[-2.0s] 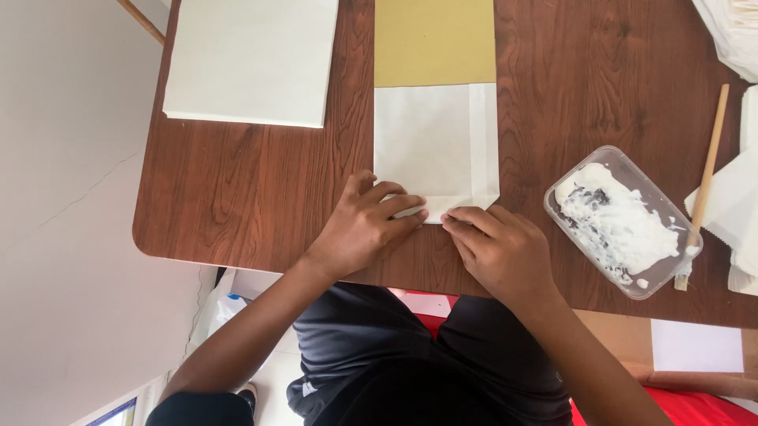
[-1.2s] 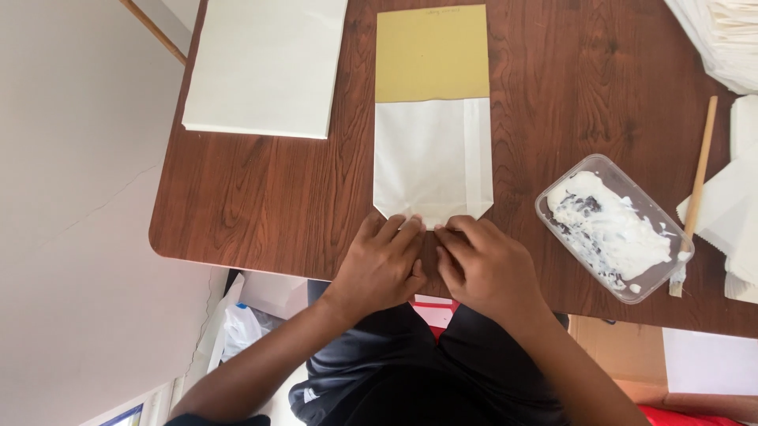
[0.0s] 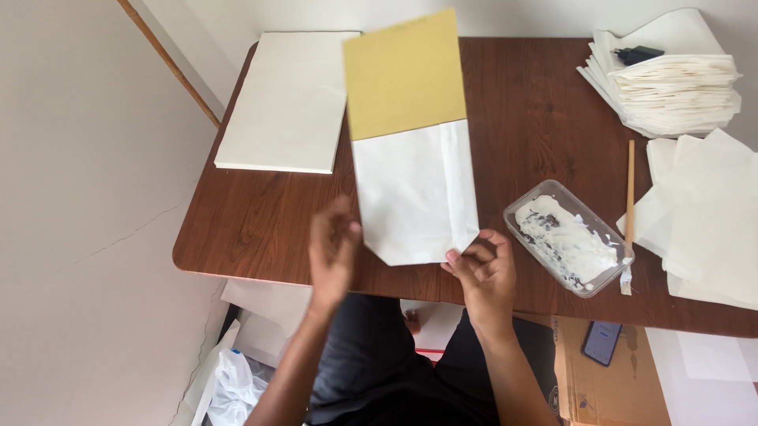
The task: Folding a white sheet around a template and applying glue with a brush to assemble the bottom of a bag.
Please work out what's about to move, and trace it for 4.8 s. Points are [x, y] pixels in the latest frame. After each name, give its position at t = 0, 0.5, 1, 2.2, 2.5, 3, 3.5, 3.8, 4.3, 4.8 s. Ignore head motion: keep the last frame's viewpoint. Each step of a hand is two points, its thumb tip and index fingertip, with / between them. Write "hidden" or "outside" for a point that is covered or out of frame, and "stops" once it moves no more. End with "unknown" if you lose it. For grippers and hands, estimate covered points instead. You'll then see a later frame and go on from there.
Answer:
yellow cardboard template: [410, 121] [360, 143] [354, 156] [269, 163] [363, 197] [368, 203] stops
white paper bag: [416, 193] [392, 221] [400, 232] [540, 254] [524, 214] [493, 193] [459, 188] [454, 184] outside outside
left hand: [357, 225]/[346, 202] [328, 173]/[328, 160] [338, 177]/[332, 162] [240, 122]/[205, 97] [348, 160]/[328, 151] [446, 263]/[422, 282] [418, 256]/[422, 259] [426, 257]/[424, 272] [385, 228]/[384, 227] [581, 41]/[579, 58]
right hand: [453, 254]/[478, 234] [434, 300]/[432, 300] [436, 295]/[433, 316] [546, 330]/[533, 371] [527, 296]/[534, 279] [467, 270]/[457, 269] [478, 251]/[472, 250] [494, 249]/[487, 256] outside outside

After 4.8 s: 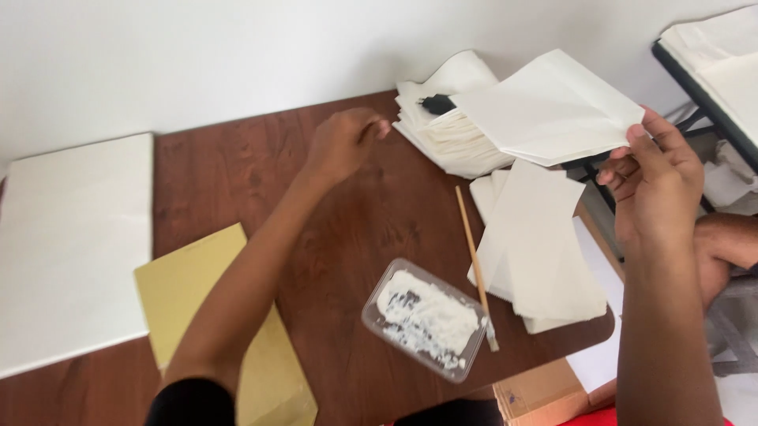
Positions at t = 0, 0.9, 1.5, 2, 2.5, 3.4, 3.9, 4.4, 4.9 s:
yellow cardboard template: [255, 337] [255, 337] [255, 337] [255, 337] [255, 337] [255, 337] [255, 337] [255, 337] [227, 329]
white paper bag: [547, 109] [492, 89] [467, 80] [467, 80] [467, 80] hidden hidden hidden hidden
black charger plug: [437, 104] [414, 69] [453, 93] [448, 102] [423, 96] stops
wooden glue brush: [476, 267] [476, 267] [476, 267] [476, 267] [476, 267] [503, 276] [470, 370] [430, 381] [430, 381]
left hand: [372, 127]/[376, 143] [414, 68]/[411, 52] [448, 87]/[453, 77] [455, 90]/[457, 83] [403, 120]/[412, 120] outside outside outside outside
right hand: [632, 127]/[635, 113] [554, 81]/[555, 82] [522, 74]/[517, 94] [528, 294]/[537, 272] [497, 296]/[501, 291] [525, 242]/[533, 248] [481, 349]/[480, 359] [510, 383]/[514, 390] outside

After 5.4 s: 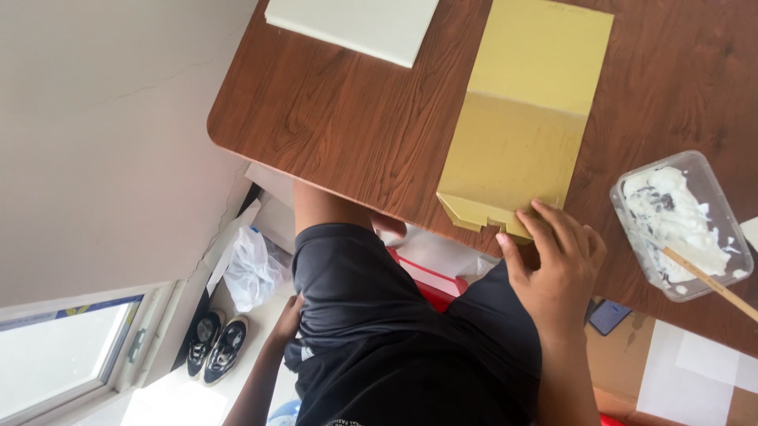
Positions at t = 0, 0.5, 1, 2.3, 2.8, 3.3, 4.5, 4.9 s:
white paper sheet: [355, 17] [355, 17] [355, 17] outside outside [394, 146] [391, 209] [338, 192]
left hand: [309, 285]/[309, 290] [330, 280]/[333, 290] [334, 277]/[334, 298] [346, 266]/[349, 272] [348, 264]/[347, 268] [345, 263]/[348, 247] [368, 211]/[371, 213] [330, 198]/[320, 191]
right hand: [501, 235]/[520, 214] [423, 110]/[425, 106] [399, 48]/[404, 42] [401, 39]/[412, 41] outside [572, 220]/[571, 219] [595, 275]/[597, 277] [545, 249]/[559, 220]

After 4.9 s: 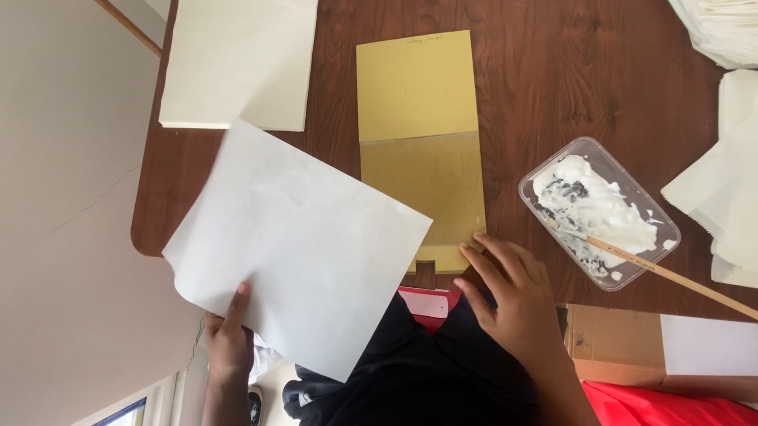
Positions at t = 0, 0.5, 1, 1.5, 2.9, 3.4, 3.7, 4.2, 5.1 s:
yellow cardboard template: [420, 147] [431, 149] [499, 126] [523, 192] [401, 127] [394, 129] [395, 128] [403, 139] [408, 140]
white paper sheet: [296, 248] [274, 261] [256, 263] [316, 206] [345, 221] [338, 217] [334, 216] [331, 220] [351, 176]
left hand: [247, 284]/[244, 275] [235, 320]/[216, 299] [248, 335]/[303, 301] [382, 269]/[340, 259] [272, 280]/[271, 272] [261, 269]/[255, 250] [266, 261]/[257, 236] [300, 243]/[292, 212] [361, 255]/[367, 252]
right hand: [461, 278]/[463, 248] [508, 233]/[500, 229] [632, 238]/[615, 230] [591, 367]/[648, 308] [453, 234]/[442, 225] [435, 245]/[432, 225] [441, 243]/[433, 239] [465, 239]/[446, 241] [442, 256]/[445, 262]

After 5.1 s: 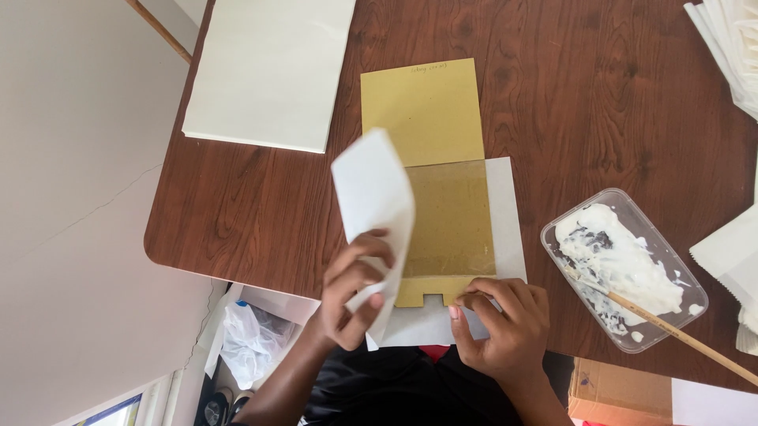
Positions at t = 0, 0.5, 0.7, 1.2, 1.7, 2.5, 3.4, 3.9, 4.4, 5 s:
yellow cardboard template: [431, 175] [436, 159] [437, 156] [430, 171] [426, 171] [404, 193] [400, 196] [402, 199] [400, 205] [395, 210]
white paper sheet: [373, 219] [418, 231] [411, 259] [418, 273] [411, 281] [402, 312] [400, 313] [401, 313] [401, 318] [406, 329]
left hand: [377, 299]/[381, 293] [412, 307]/[417, 293] [368, 226]/[348, 209] [402, 233]/[367, 208] [387, 234]/[360, 206] [351, 262]/[342, 291] [340, 255]/[353, 254] [352, 259]/[332, 287] [352, 264]/[361, 259] [363, 282]/[356, 271]
right hand: [458, 302]/[460, 307] [466, 275]/[484, 257] [471, 276]/[499, 236] [475, 261]/[493, 244] [480, 251]/[464, 233] [485, 282]/[469, 282] [465, 288]/[465, 278] [452, 295]/[466, 281] [464, 298]/[468, 291] [484, 291]/[475, 300]

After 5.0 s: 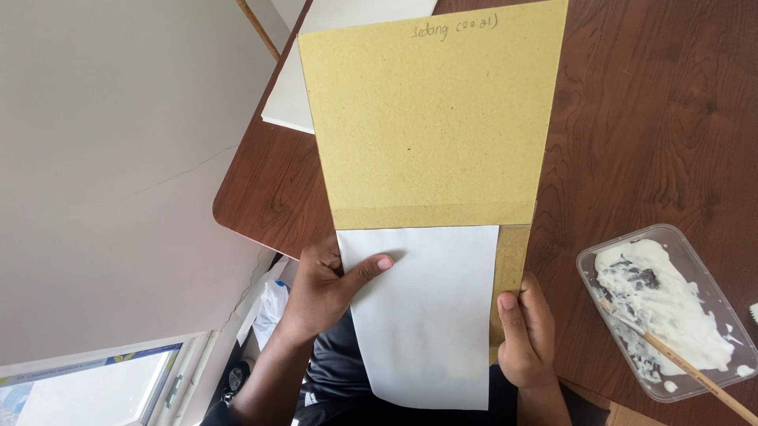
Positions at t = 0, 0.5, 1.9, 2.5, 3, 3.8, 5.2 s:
yellow cardboard template: [431, 204] [420, 196] [455, 178] [474, 191] stops
white paper sheet: [422, 315] [404, 309] [437, 278] [443, 280] [414, 266] [412, 277] [429, 262]
left hand: [389, 261]/[386, 253] [379, 242]/[378, 217] [435, 208]/[399, 206] [465, 219]/[486, 177] [450, 224]/[471, 184] [450, 229]/[462, 208] [443, 286]/[484, 215]
right hand: [505, 296]/[495, 306] [515, 290]/[500, 261] [511, 287]/[529, 258] [522, 279]/[533, 264] [524, 256]/[523, 279] [485, 296]/[496, 322] [472, 297]/[486, 254]

